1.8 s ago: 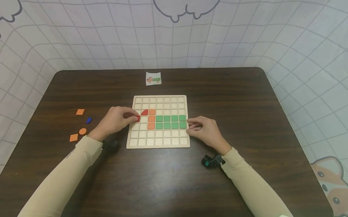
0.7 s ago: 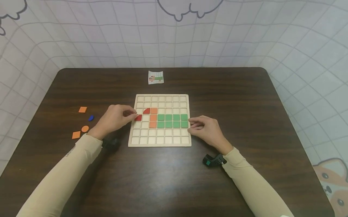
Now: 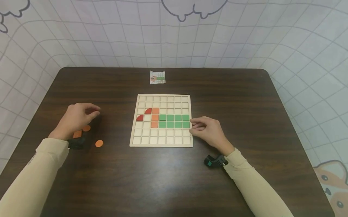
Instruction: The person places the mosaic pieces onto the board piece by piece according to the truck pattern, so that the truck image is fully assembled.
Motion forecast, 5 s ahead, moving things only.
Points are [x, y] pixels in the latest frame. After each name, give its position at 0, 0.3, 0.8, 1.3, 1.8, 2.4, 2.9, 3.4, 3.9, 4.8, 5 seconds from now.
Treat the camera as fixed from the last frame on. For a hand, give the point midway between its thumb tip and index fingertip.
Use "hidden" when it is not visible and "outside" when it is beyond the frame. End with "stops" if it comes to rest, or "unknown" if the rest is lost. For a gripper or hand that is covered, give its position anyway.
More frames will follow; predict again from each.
blue semicircle tile: [93, 117] [93, 117] [93, 117] [94, 116] [93, 116] hidden hidden hidden hidden [145, 116] [147, 117]
left hand: [103, 112] [98, 114] [99, 115] [99, 116] [99, 118] [100, 116] [107, 117] [115, 116] [129, 116] [145, 116] [147, 117]

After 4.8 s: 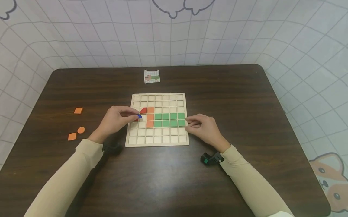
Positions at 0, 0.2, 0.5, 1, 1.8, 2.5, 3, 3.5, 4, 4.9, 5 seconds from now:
left hand: [140, 116] [142, 116] [143, 116] [145, 118] [145, 118] [145, 118] [145, 118] [135, 117] [116, 116] [88, 113] [87, 113]

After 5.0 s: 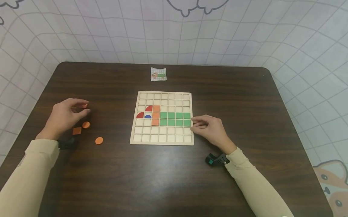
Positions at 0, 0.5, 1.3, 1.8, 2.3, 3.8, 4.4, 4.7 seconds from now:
orange square tile: [84, 105] [84, 105] [85, 106] [90, 106] [98, 106] [135, 116] [144, 121] [147, 123]
left hand: [92, 108] [88, 105] [89, 106] [94, 106] [102, 107] [137, 117] [145, 122] [147, 122]

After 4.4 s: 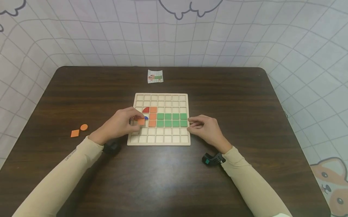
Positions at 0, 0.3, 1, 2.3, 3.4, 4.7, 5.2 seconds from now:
orange square tile: [75, 133] [75, 133] [75, 133] [75, 133] [75, 133] [85, 127] [105, 120]
left hand: [142, 123] [144, 124] [145, 123] [124, 120] [83, 130] [90, 127] [109, 121]

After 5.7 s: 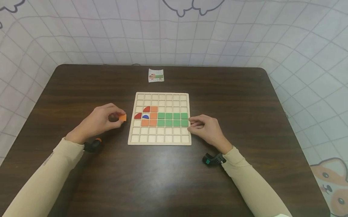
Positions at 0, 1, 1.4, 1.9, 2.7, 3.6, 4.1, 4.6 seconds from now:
orange square tile: [122, 118] [136, 122] stops
left hand: [125, 119] [138, 123] [138, 123] [138, 123] [110, 114] [89, 124] stops

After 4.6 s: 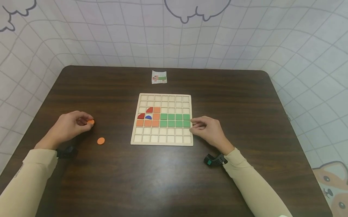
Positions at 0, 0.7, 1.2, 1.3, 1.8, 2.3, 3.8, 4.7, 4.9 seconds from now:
orange round tile: [91, 122] [110, 120] [129, 122] [134, 122] [157, 123] [169, 128] [179, 131] stops
left hand: [96, 123] [114, 121] [133, 123] [137, 123] [158, 124] [171, 129] [160, 124] [114, 131] [110, 136]

